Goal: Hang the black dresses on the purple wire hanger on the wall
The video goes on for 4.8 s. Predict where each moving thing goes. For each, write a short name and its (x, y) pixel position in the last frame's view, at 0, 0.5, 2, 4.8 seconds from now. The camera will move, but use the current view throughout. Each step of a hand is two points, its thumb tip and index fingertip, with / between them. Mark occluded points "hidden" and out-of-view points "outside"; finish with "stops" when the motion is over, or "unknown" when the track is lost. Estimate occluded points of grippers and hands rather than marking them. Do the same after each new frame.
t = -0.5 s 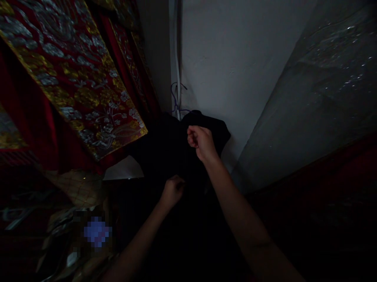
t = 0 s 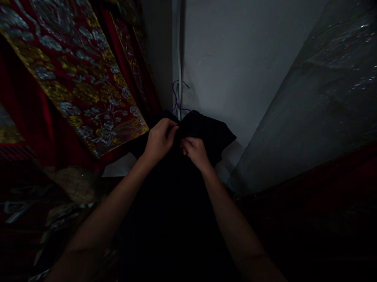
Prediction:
black dress: (178, 180) (174, 175) (171, 193) (173, 192)
purple wire hanger: (178, 116) (178, 116) (178, 116) (190, 136)
right hand: (182, 140)/(182, 148) (181, 167)/(181, 175) (194, 136)/(201, 144) (210, 157)/(215, 142)

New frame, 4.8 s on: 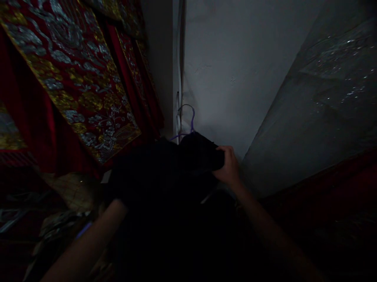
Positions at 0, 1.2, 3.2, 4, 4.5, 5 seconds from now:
black dress: (172, 200) (176, 187) (179, 200) (188, 209) (173, 206) (173, 198)
purple wire hanger: (190, 143) (183, 129) (183, 129) (183, 129) (183, 129) (194, 132)
right hand: (210, 163)/(214, 149) (174, 188)/(176, 199) (181, 175)/(181, 185) (194, 150)/(186, 146) (207, 143)/(213, 151) (195, 152)/(192, 158)

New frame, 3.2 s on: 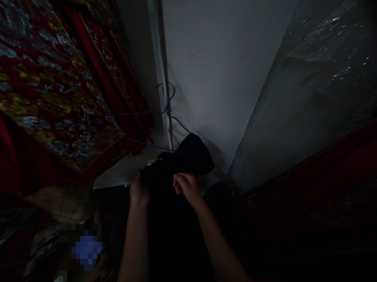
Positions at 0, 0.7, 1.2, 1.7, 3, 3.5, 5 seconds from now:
black dress: (174, 200) (183, 208) (168, 207) (167, 200) (175, 180) (174, 184) (157, 195)
purple wire hanger: (165, 128) (165, 128) (165, 128) (179, 128) (172, 123) (170, 120) (136, 136)
left hand: (143, 166)/(147, 168) (171, 195)/(169, 196) (142, 170)/(141, 175) (153, 133)/(159, 124) (135, 137)/(137, 138) (125, 145)/(127, 145) (124, 129)/(120, 120)
right hand: (174, 174)/(174, 185) (185, 147)/(176, 143) (199, 138)/(205, 146) (186, 149)/(184, 155) unknown

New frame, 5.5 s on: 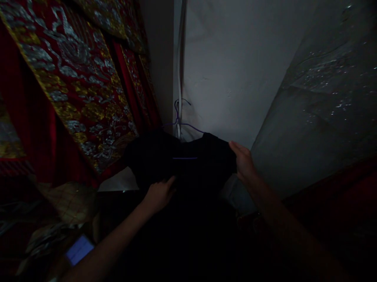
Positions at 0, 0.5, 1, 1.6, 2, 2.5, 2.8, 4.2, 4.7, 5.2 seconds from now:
black dress: (181, 196) (180, 195) (179, 198) (178, 195) (178, 196) (174, 195) (180, 204) (179, 211) (171, 208) (178, 209)
left hand: (174, 189)/(178, 177) (178, 198)/(169, 186) (178, 202)/(180, 200) (183, 196)/(180, 188) (176, 142)/(177, 142) (143, 175)/(145, 178) (154, 175)/(152, 177) (143, 207)/(150, 206) (140, 154)/(144, 151) (154, 141)/(156, 140)
right hand: (229, 140)/(227, 144) (185, 191)/(185, 196) (180, 198)/(182, 206) (187, 141)/(188, 149) (182, 154)/(185, 161) (183, 184)/(183, 193) (188, 183)/(188, 190) (198, 148)/(203, 155) (196, 151)/(201, 158) (213, 147)/(209, 133)

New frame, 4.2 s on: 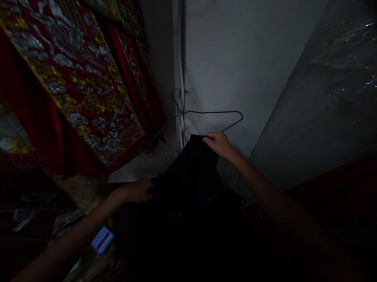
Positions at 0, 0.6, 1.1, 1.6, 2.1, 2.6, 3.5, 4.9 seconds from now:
black dress: (186, 200) (177, 197) (184, 198) (216, 201) (197, 197) (201, 205) (178, 198) (183, 183)
left hand: (150, 197)/(157, 196) (144, 146)/(148, 143) (157, 133)/(160, 132) (160, 144)/(156, 130) (184, 170)/(184, 154) (189, 206)/(189, 196) (149, 135)/(151, 134) (151, 130)/(152, 129)
right hand: (203, 138)/(208, 145) (200, 141)/(206, 148) (218, 136)/(215, 122) (215, 144)/(206, 138) (193, 138)/(196, 147) (203, 142)/(210, 150) (204, 140)/(210, 147) (227, 122)/(214, 130)

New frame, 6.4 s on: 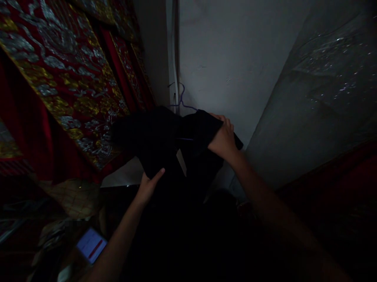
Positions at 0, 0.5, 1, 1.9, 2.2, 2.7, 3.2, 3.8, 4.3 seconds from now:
black dress: (174, 180) (177, 190) (177, 192) (186, 201) (188, 205) (182, 208) (186, 203) (183, 200) (181, 200)
purple wire hanger: (180, 118) (183, 130) stops
left hand: (163, 169)/(160, 163) (173, 191)/(173, 189) (175, 194)/(180, 198) (184, 216)/(188, 205) (193, 214)/(194, 204) (189, 230)/(191, 217) (184, 216)/(187, 221) (186, 192)/(191, 189) (169, 129)/(168, 128)
right hand: (204, 136)/(208, 115) (188, 185)/(187, 191) (180, 197)/(184, 206) (187, 213)/(190, 225) (190, 214)/(191, 228) (187, 216)/(193, 232) (187, 212)/(188, 223) (191, 143)/(186, 154) (185, 152)/(184, 161)

